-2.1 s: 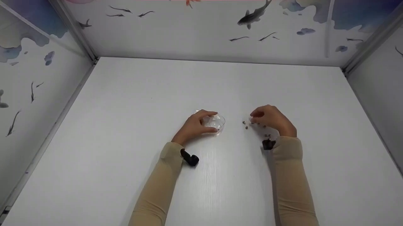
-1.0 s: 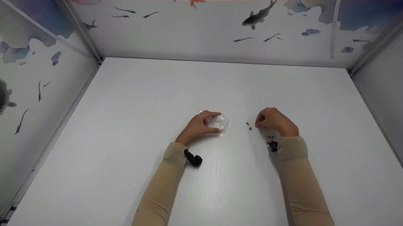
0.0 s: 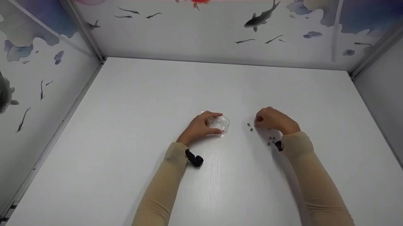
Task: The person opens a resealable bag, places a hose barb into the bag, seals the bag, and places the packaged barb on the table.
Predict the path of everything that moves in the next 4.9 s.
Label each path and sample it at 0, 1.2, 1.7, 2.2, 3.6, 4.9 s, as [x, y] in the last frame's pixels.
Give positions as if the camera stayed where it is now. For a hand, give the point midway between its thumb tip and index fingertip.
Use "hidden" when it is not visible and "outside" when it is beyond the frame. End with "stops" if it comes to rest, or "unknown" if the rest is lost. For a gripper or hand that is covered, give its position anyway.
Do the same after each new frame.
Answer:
small metal bead: [256, 125] [220, 128] [220, 128] [220, 128] [220, 128] hidden
right hand: [258, 125] [230, 123] [245, 122] [250, 127] [245, 123] [239, 126]

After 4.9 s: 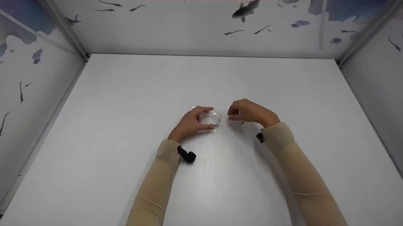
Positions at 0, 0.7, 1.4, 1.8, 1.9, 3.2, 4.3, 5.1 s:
small metal bead: [242, 122] [243, 122] [231, 118] [220, 117] [217, 117] hidden hidden hidden
small metal bead: hidden hidden hidden hidden hidden [254, 118] [254, 119] [233, 113]
right hand: [231, 119] [246, 125] [235, 120] [224, 119] [221, 120] [256, 118] [256, 120] [237, 117]

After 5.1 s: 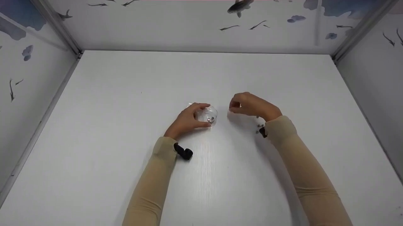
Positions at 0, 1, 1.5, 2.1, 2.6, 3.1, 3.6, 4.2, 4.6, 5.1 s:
small metal bead: [230, 109] [213, 118] hidden hidden hidden hidden hidden hidden hidden hidden
small metal bead: [258, 117] [258, 117] [258, 117] [258, 117] [257, 116] [256, 116] [250, 113] [233, 110] [221, 110] [214, 112]
right hand: [234, 113] [217, 114] [233, 111] [258, 114] [260, 119] [259, 118] [254, 116] [236, 113] [225, 112] [217, 114]

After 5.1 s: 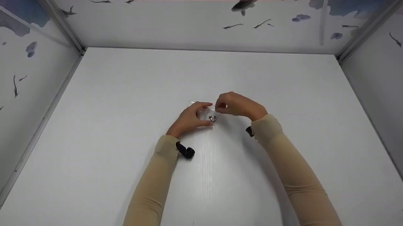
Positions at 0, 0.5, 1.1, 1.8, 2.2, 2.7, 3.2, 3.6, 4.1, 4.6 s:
small metal bead: [265, 125] [265, 125] [265, 125] [265, 125] [265, 125] [264, 124] [258, 119] [247, 113] [231, 110] [218, 111]
right hand: [220, 113] [221, 113] [240, 113] [265, 123] [268, 126] [266, 125] [262, 120] [251, 115] [235, 112] [222, 113]

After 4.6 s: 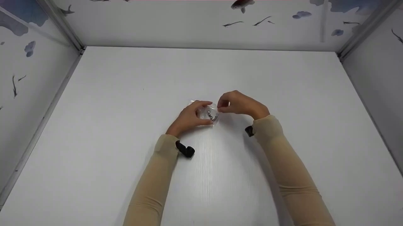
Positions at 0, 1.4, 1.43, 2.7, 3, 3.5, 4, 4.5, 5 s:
small metal bead: [261, 124] [261, 124] [261, 124] [261, 124] [258, 122] [254, 118] [242, 113] [225, 110] [216, 111]
right hand: [222, 112] [245, 116] [246, 117] [264, 124] [261, 123] [258, 120] [246, 115] [229, 112] [219, 113]

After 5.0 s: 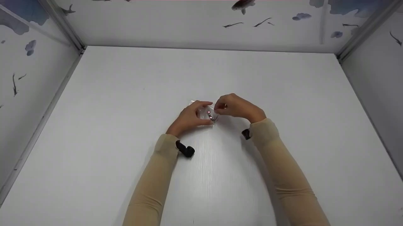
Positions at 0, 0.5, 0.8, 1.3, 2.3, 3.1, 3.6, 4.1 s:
small metal bead: [264, 128] [264, 128] [264, 128] [264, 128] [264, 128] [253, 119] [234, 113] [218, 111]
right hand: [218, 114] [220, 114] [230, 115] [253, 120] [267, 130] [256, 122] [237, 115] [222, 112]

